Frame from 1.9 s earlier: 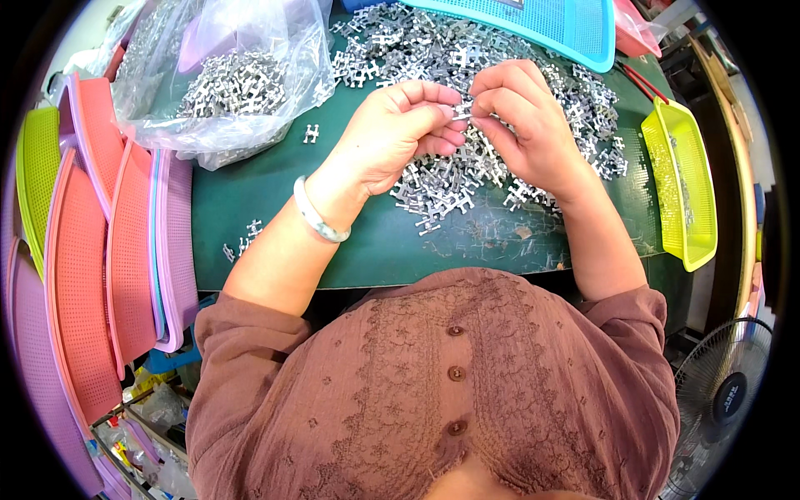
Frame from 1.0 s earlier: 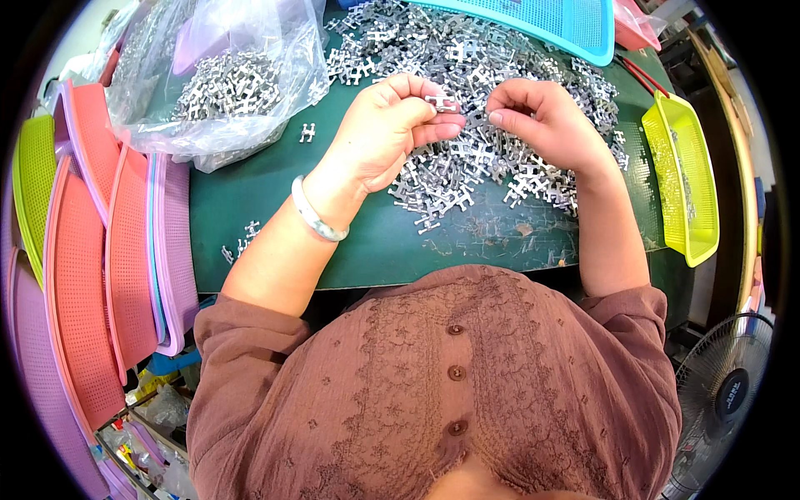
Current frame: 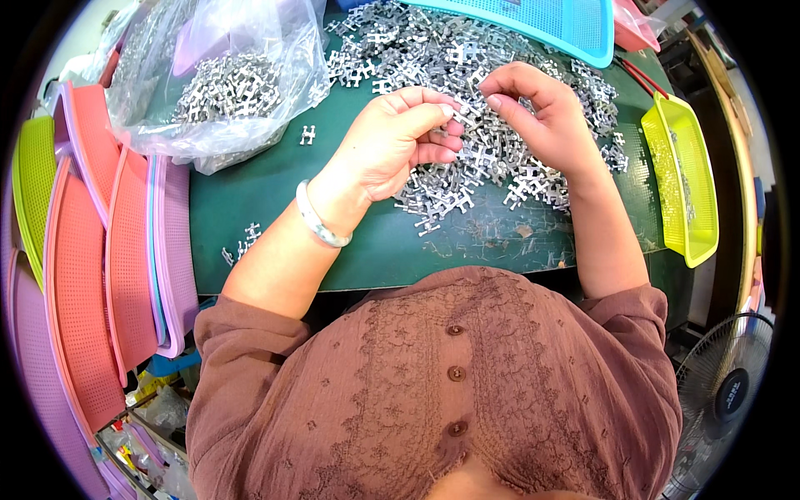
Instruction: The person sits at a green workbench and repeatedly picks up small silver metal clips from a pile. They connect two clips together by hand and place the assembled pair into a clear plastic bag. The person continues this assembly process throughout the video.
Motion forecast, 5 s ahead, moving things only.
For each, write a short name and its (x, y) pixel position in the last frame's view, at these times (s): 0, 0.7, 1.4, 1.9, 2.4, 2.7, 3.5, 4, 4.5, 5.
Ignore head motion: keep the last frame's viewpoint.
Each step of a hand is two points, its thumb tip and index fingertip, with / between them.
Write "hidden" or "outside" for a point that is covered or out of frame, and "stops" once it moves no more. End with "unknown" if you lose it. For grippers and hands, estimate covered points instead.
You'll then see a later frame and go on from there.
small silver metal clip: (456, 115) (420, 121) hidden hidden hidden hidden hidden hidden hidden hidden
small silver metal clip: hidden hidden (459, 110) (449, 111) (441, 104) (429, 107) hidden hidden hidden hidden
left hand: (449, 108)/(458, 107) (418, 92)/(438, 91) (444, 106)/(445, 102) (447, 107)/(445, 91) (433, 107)/(443, 96) (417, 101)/(433, 91) (446, 96)/(450, 122) (441, 98)/(449, 126) (441, 102)/(446, 127) (442, 95)/(452, 134)
right hand: (494, 102)/(488, 91) (486, 121)/(482, 111) (478, 121)/(482, 115) (493, 98)/(488, 87) (491, 90)/(480, 79) (478, 100)/(463, 92) (472, 102)/(473, 105) (475, 100)/(469, 100) (475, 107)/(470, 105) (478, 96)/(467, 101)

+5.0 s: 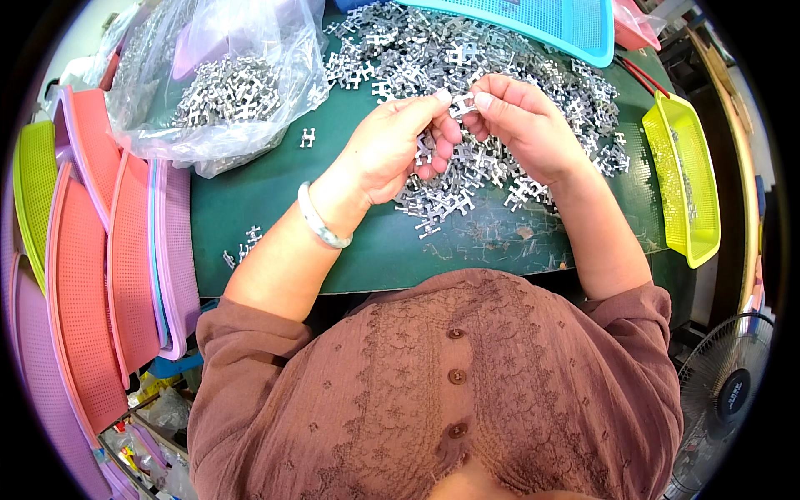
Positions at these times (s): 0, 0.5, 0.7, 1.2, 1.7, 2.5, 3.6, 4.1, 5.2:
small silver metal clip: (461, 105) (448, 116) (424, 111) hidden hidden hidden hidden hidden hidden
small silver metal clip: hidden hidden hidden hidden hidden (452, 97) (435, 103) (423, 103) hidden
left hand: (441, 96)/(452, 136) (434, 91)/(453, 116) (412, 74)/(437, 93) (270, 27)/(262, 12) (434, 100)/(437, 87) (434, 96)/(448, 96) (415, 95)/(439, 80) (403, 80)/(429, 76) (434, 108)/(436, 97)
right hand: (478, 97)/(466, 102) (470, 106)/(463, 112) (488, 84)/(479, 84) (481, 64)/(481, 48) (492, 63)/(491, 57) (475, 102)/(478, 96) (469, 117)/(465, 106) (469, 113)/(469, 111) (468, 109)/(472, 100)

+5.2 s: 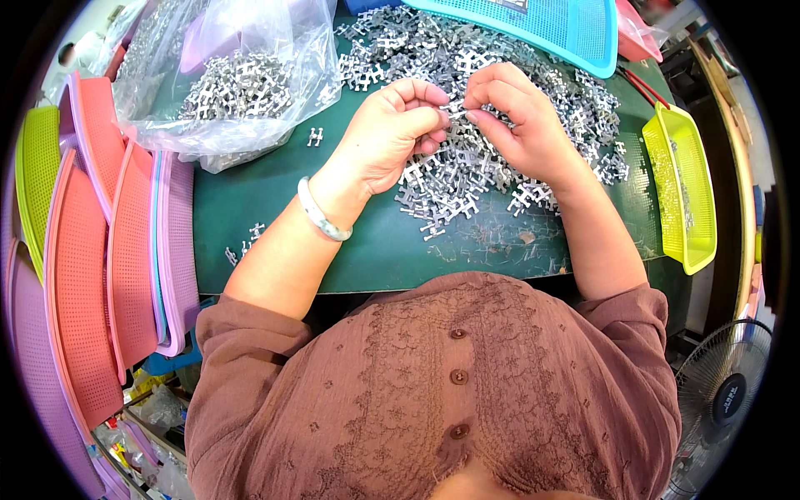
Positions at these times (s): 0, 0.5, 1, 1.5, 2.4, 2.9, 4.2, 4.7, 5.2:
small silver metal clip: (455, 111) (461, 113) (455, 109) (454, 110) (350, 207) (353, 210) (413, 188) (415, 172) (375, 148)
left hand: (443, 112)/(445, 101) (452, 117)/(457, 107) (438, 97)/(442, 98) (440, 100)/(444, 109) (330, 221)/(328, 200) (349, 217)/(341, 206) (394, 195)/(397, 193) (399, 184)/(405, 157) (382, 110)/(398, 108)
right hand: (476, 115)/(480, 106) (478, 110)/(473, 102) (463, 120)/(462, 120) (467, 118)/(461, 119) (474, 113)/(467, 107) (470, 118)/(466, 112) (436, 198)/(434, 176) (449, 166)/(444, 153) (453, 149)/(452, 145)

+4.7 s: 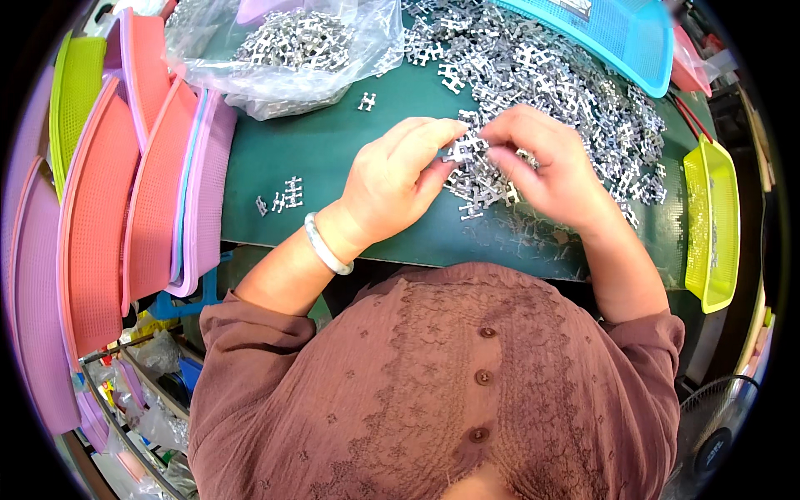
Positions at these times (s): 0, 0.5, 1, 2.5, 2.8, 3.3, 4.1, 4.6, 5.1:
small silver metal clip: (465, 149) (427, 119) hidden hidden hidden hidden hidden hidden hidden
small silver metal clip: hidden hidden (483, 116) (485, 108) (485, 113) (487, 116) (493, 114) (499, 110) (500, 111)
left hand: (446, 158)/(458, 131) (439, 84)/(455, 86) (467, 105)/(473, 108) (475, 110)/(472, 111) (476, 108)/(472, 110) (477, 117)/(473, 117) (477, 111)/(475, 116) (480, 113)/(479, 122) (484, 118)/(484, 130)
right hand: (499, 150)/(495, 135) (503, 136)/(502, 132) (502, 115)/(505, 118) (495, 123)/(491, 96) (487, 136)/(483, 88) (497, 118)/(487, 92) (509, 107)/(489, 101) stops

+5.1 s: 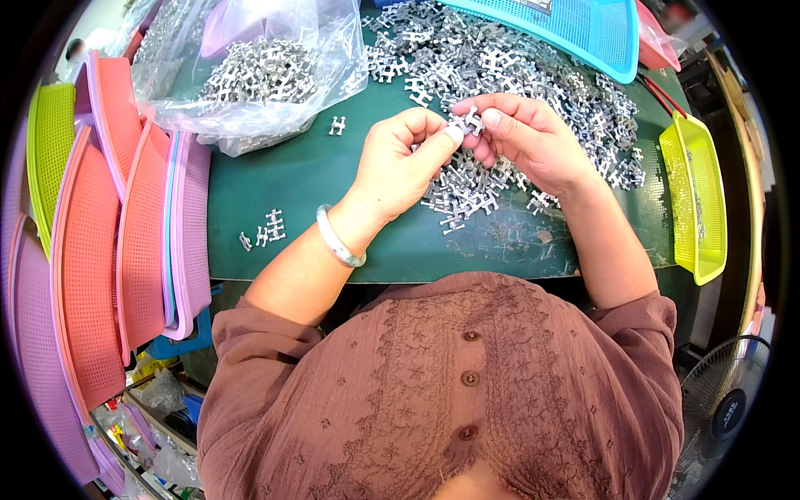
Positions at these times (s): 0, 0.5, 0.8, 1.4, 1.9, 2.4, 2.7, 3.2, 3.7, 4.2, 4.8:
small silver metal clip: (471, 121) (471, 122) (476, 118) (575, 94) hidden hidden hidden hidden hidden hidden hidden
small silver metal clip: hidden (450, 133) (448, 129) (442, 124) (448, 128) (464, 128) (461, 128) (414, 90) hidden hidden hidden
small silver metal clip: hidden hidden hidden hidden hidden hidden hidden hidden hidden (483, 134) (443, 123)
left hand: (455, 130)/(456, 142) (452, 138)/(441, 149) (450, 135)/(441, 145) (443, 128)/(446, 136) (448, 133)/(449, 133) (449, 140)/(450, 137) (451, 142)/(450, 126) (417, 102)/(407, 79) (358, 56)/(351, 33) (473, 136)/(481, 125) (435, 110)/(451, 109)
right hand: (485, 115)/(459, 111) (478, 140)/(471, 102) (482, 137)/(477, 92) (583, 111)/(587, 69) (708, 186)/(717, 168) (494, 128)/(481, 117) (478, 128)/(473, 119) (494, 118)/(486, 106) (507, 160)/(501, 140) (501, 137)/(501, 135) (500, 162)/(492, 149)

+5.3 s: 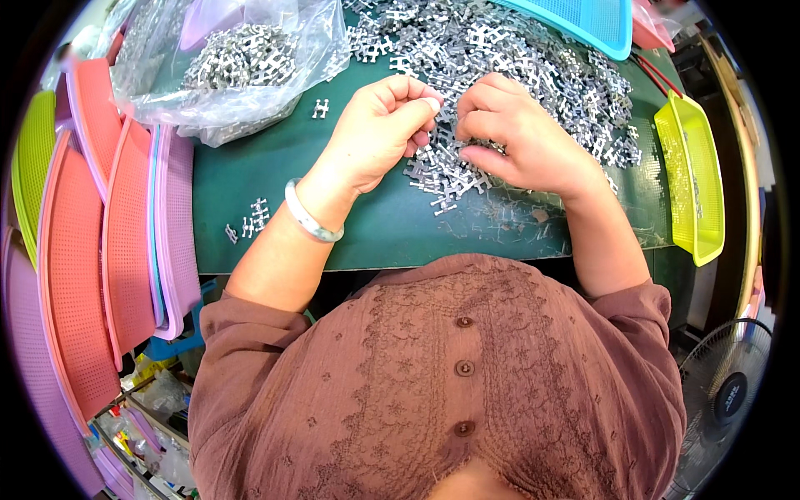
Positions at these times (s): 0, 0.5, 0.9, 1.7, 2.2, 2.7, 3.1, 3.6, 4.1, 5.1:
small silver metal clip: (431, 128) (431, 156) (432, 149) (405, 113) (411, 136) hidden hidden hidden (400, 127) (422, 142)
small silver metal clip: hidden (468, 122) (468, 110) (423, 98) (414, 132) hidden hidden hidden hidden hidden
small silver metal clip: hidden hidden hidden hidden (471, 116) (463, 119) (464, 111) (455, 109) (422, 106) (428, 132)
left hand: (437, 101)/(443, 103) (454, 113)/(472, 139) (450, 114)/(463, 126) (404, 88)/(416, 80) (431, 99)/(442, 102) (453, 116)/(455, 124) (454, 116)/(457, 133) (441, 110)/(443, 113) (415, 96)/(411, 103) (438, 99)/(455, 115)
right hand: (473, 150)/(474, 137) (477, 106)/(473, 108) (484, 105)/(476, 104) (488, 120)/(489, 112) (487, 113)/(488, 111) (478, 113)/(478, 115) (481, 112)/(478, 112) (491, 109)/(487, 98) (484, 130)/(483, 121) (481, 115)/(475, 104)

